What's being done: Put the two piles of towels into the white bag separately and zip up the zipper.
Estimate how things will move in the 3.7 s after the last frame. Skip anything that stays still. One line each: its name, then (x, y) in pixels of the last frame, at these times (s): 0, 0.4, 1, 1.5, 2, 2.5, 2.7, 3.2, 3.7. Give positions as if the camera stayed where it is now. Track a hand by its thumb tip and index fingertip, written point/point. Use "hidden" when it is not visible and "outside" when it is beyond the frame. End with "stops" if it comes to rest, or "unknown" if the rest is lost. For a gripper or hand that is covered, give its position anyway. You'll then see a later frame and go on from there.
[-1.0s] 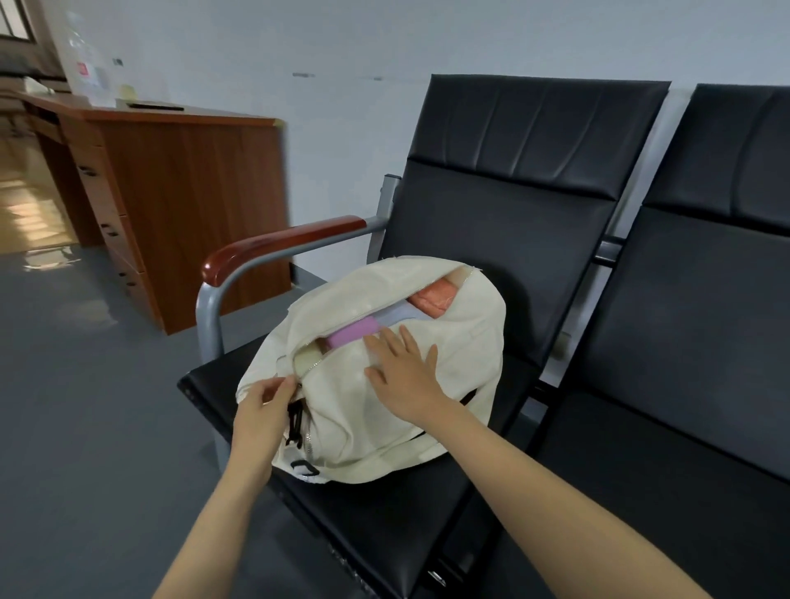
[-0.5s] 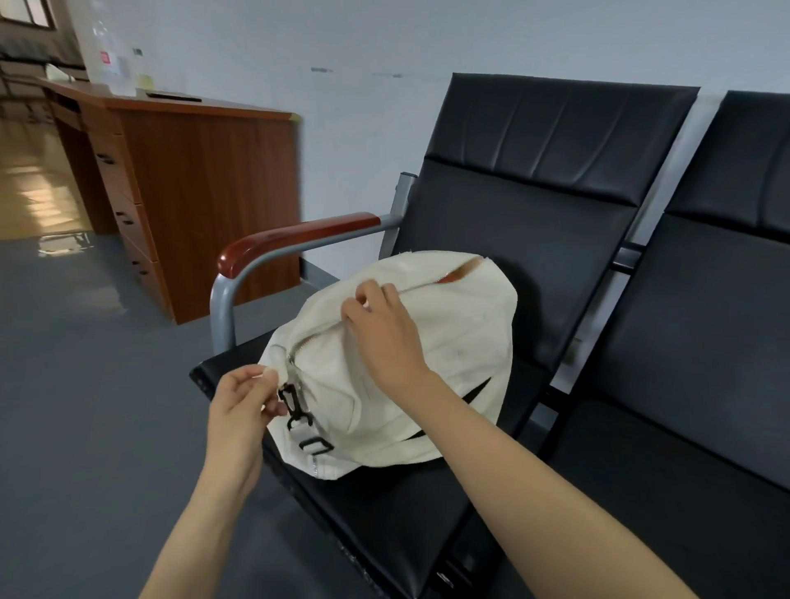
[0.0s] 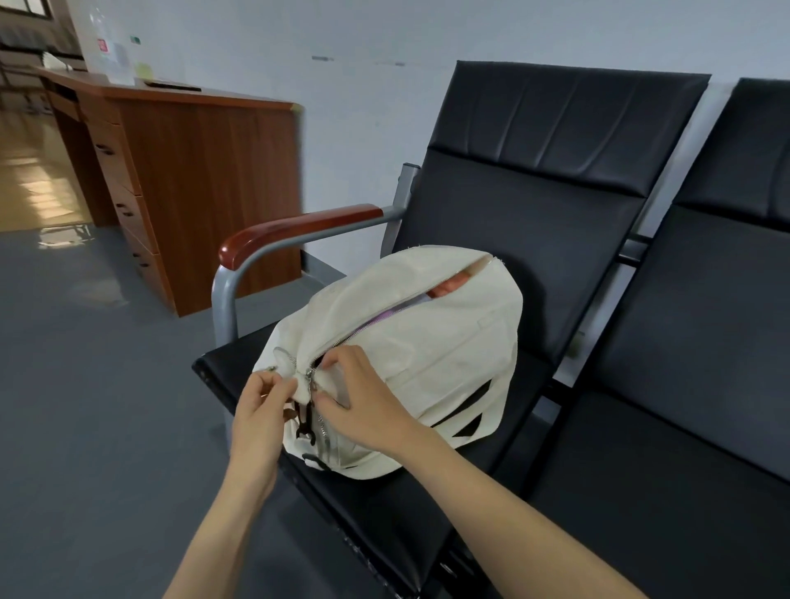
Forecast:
white zippered bag: (393, 356) (394, 358) (395, 359) (397, 354) (392, 358) (390, 354) (387, 360) (379, 363) (374, 360)
left hand: (295, 380)/(292, 389) (300, 384)/(296, 381) (296, 387)/(304, 386) (282, 368)/(281, 362) (367, 334)/(373, 300) (403, 289)/(399, 296) (410, 309)/(412, 286) (458, 270)/(457, 276) (439, 288)/(435, 275)
right hand: (311, 393)/(319, 367) (305, 401)/(317, 385) (320, 381)/(327, 382) (387, 296)/(394, 301) (445, 282)/(442, 290) (502, 253)/(499, 255) (515, 264)/(514, 267) (537, 260)/(534, 261) (502, 328)/(519, 317)

